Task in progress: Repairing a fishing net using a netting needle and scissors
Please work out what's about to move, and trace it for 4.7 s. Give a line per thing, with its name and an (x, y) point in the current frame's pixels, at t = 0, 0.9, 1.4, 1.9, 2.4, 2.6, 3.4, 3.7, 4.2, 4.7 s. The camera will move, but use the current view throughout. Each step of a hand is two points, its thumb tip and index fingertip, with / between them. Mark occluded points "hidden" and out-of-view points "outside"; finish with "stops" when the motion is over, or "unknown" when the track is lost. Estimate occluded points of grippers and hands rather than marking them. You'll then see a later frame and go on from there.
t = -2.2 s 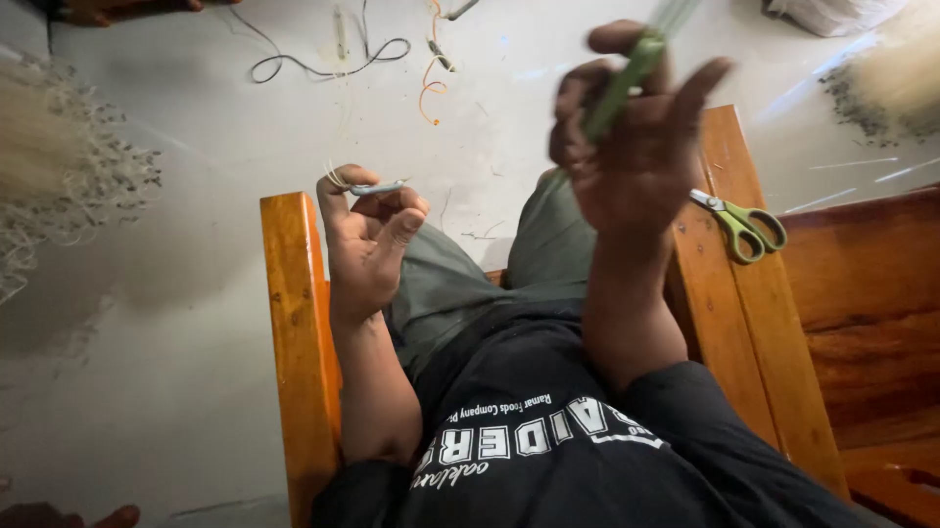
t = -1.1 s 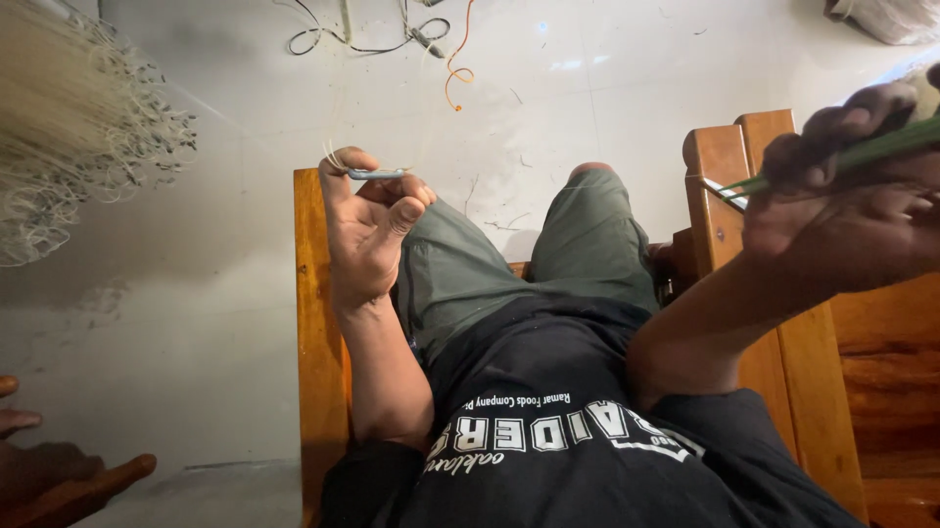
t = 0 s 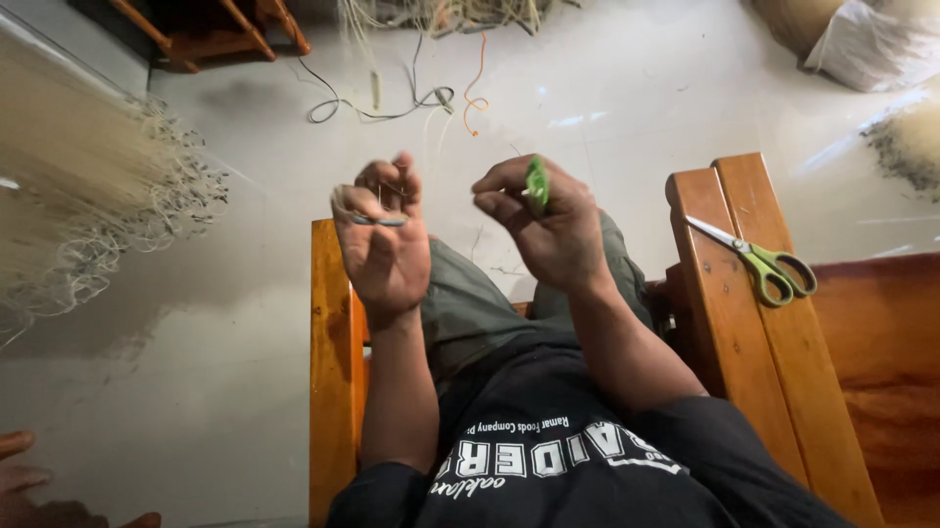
green netting needle: (538, 186) (460, 236) (488, 241) (528, 184) (516, 175) (532, 174) (517, 181) (511, 184) (519, 185) (521, 194)
fishing net line with lead sinkers: (376, 220) (337, 205) (336, 226) (336, 198) (369, 186) (399, 185) (360, 217) (379, 231) stops
left hand: (387, 232)/(372, 216) (350, 198)/(355, 200) (297, 213)/(327, 218) (381, 188)/(362, 205) (433, 179)/(398, 183) (441, 175)/(432, 154) (432, 195)/(398, 230) (439, 198)/(408, 249) (437, 201)/(405, 254) (437, 199)/(401, 254)
right hand: (476, 196)/(478, 187) (456, 229)/(454, 224) (456, 231)/(456, 228) (470, 169)/(472, 164) (455, 163)/(453, 155) (468, 163)/(465, 152) (458, 169)/(452, 161) (452, 181)/(447, 173) (456, 188)/(454, 182) (453, 194)/(449, 182)

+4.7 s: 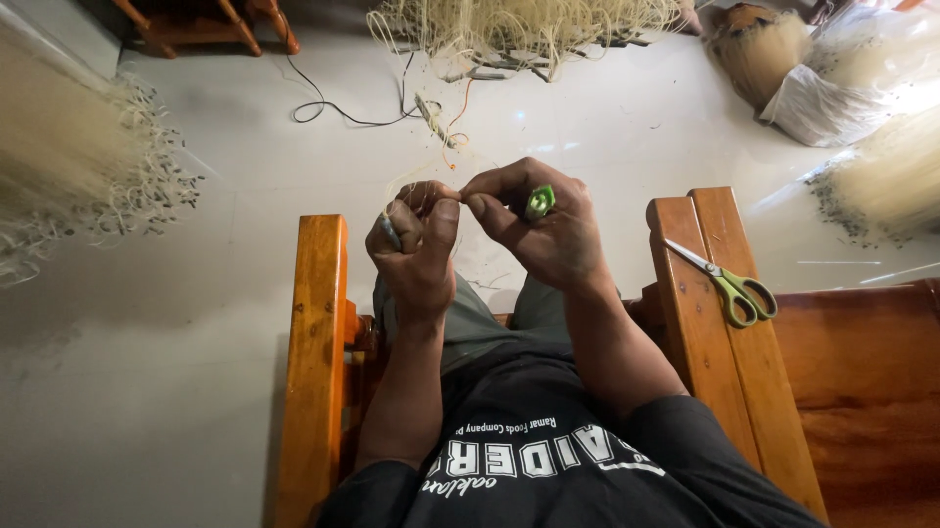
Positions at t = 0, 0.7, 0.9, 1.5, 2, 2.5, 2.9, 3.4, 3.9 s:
green netting needle: (540, 202) (481, 177) (440, 203) (448, 365) (454, 369) (495, 187) (500, 178) (567, 284) (485, 253)
fishing net line with lead sinkers: (391, 230) (386, 211) (404, 200) (383, 201) (380, 201) (388, 204) (397, 203) (396, 196) (370, 248)
left hand: (452, 202)/(411, 254) (465, 200)/(408, 238) (480, 199)/(441, 232) (454, 186)/(403, 224) (446, 184)/(398, 224) (459, 188)/(403, 229) (464, 190)/(412, 229) (460, 184)/(410, 228) (459, 227)/(394, 261)
right hand: (474, 197)/(471, 186) (494, 175)/(495, 150) (481, 197)/(454, 158) (488, 364)/(454, 345) (476, 369)/(457, 359) (512, 191)/(502, 179) (513, 190)/(499, 157) (576, 275)/(571, 260) (523, 214)/(507, 206)

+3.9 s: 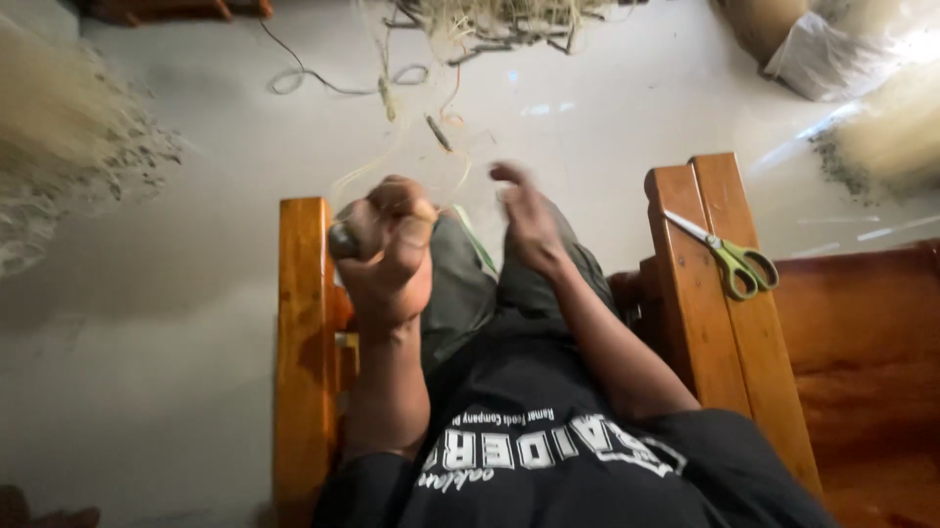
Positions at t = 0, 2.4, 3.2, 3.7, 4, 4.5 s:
green netting needle: (470, 238) (352, 243) (464, 179) (561, 128) (551, 112) (556, 74)
fishing net line with lead sinkers: (344, 238) hidden hidden hidden outside (312, 44)
left hand: (440, 210)/(372, 250) (358, 248)/(357, 251) (482, 191)/(478, 198) (461, 134)/(481, 145) outside (335, 50)/(331, 41)

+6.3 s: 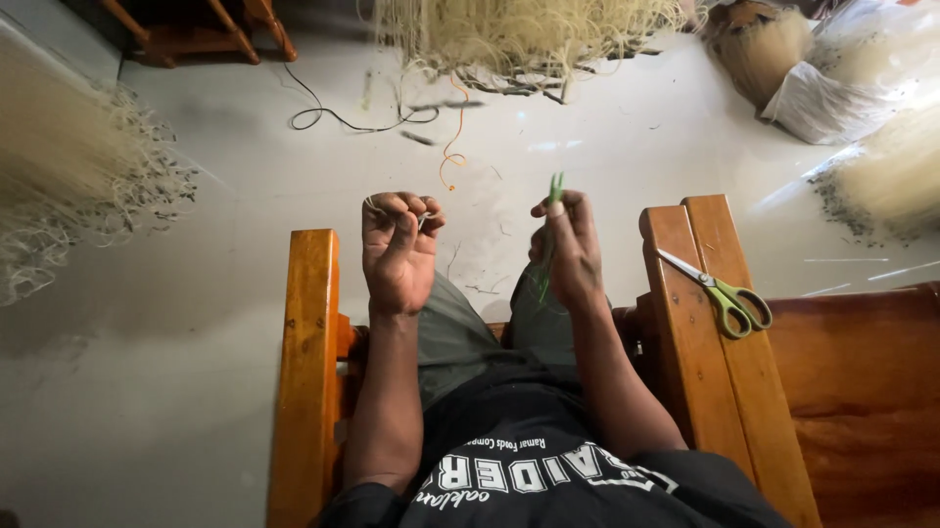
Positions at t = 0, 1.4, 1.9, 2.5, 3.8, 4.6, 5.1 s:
green netting needle: (551, 235) (496, 222) (467, 232) (490, 245) (621, 276) (732, 241) (741, 244)
fishing net line with lead sinkers: (379, 208) (382, 235) (384, 242) (349, 250) (320, 252) (287, 261) (287, 260)
left hand: (409, 214)/(398, 206) (431, 247)/(383, 230) (434, 245)/(385, 239) (401, 254)/(354, 250) (368, 265)/(322, 249) (332, 272)/(287, 260) (337, 277)/(287, 257)
right hand: (555, 205)/(551, 199) (553, 223)/(547, 205) (544, 234)/(581, 191) (506, 261)/(495, 241) (619, 304)/(592, 265) (741, 257)/(709, 229) (759, 253)/(730, 226)

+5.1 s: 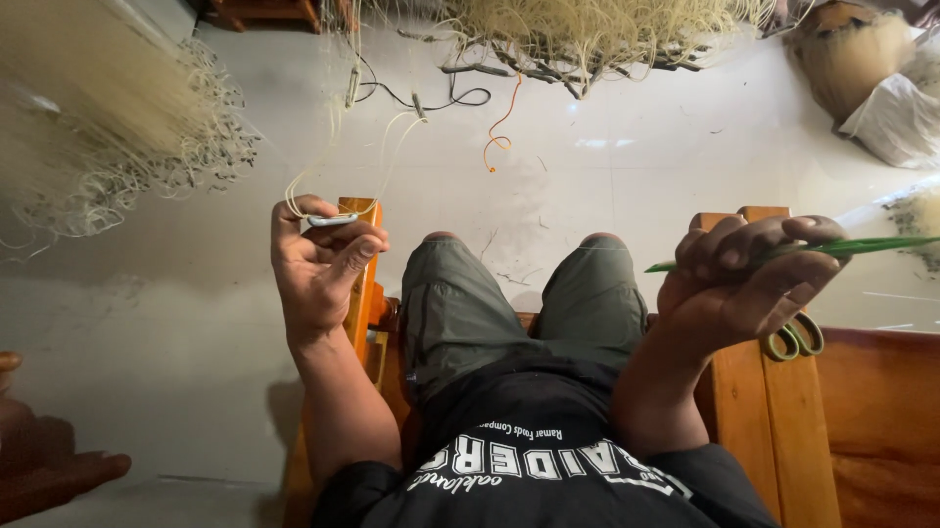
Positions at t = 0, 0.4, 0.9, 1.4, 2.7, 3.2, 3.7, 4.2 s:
green netting needle: (801, 251) (577, 248) (536, 271) (532, 275) (626, 118) (622, 136) (575, 119) (577, 111)
fishing net line with lead sinkers: (331, 219) (414, 221) (467, 218) (464, 224) (472, 108) (470, 140) (410, 112) (433, 94)
left hand: (376, 241)/(331, 216) (468, 250)/(433, 223) (508, 252)/(470, 211) (502, 254)/(470, 216) (485, 136)/(477, 95) (500, 153)/(513, 140) (424, 112)/(440, 120) (485, 106)/(461, 116)
right hand: (820, 262)/(790, 231) (524, 264)/(548, 205) (523, 265)/(519, 241) (524, 266)/(515, 256) (568, 115)/(571, 112) (575, 139)/(576, 135) (535, 116)/(537, 113) (522, 101)/(531, 94)

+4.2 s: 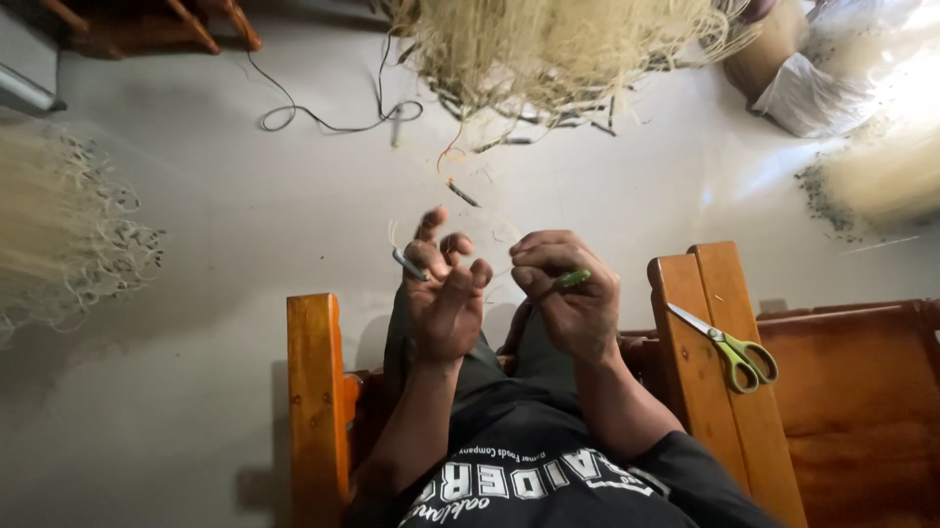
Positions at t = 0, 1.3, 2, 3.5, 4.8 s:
green netting needle: (570, 279) (540, 289) (550, 296) (493, 443) (513, 276)
fishing net line with lead sinkers: (408, 265) (401, 316) (407, 317) (420, 274) (428, 285)
left hand: (466, 264)/(441, 276) (462, 297)/(431, 321) (474, 296)/(439, 325) (482, 270)/(442, 290) (500, 277)/(450, 304)
right hand: (509, 269)/(517, 259) (482, 293)/(482, 289) (489, 300)/(488, 288) (532, 430)/(504, 422) (523, 277)/(522, 261)

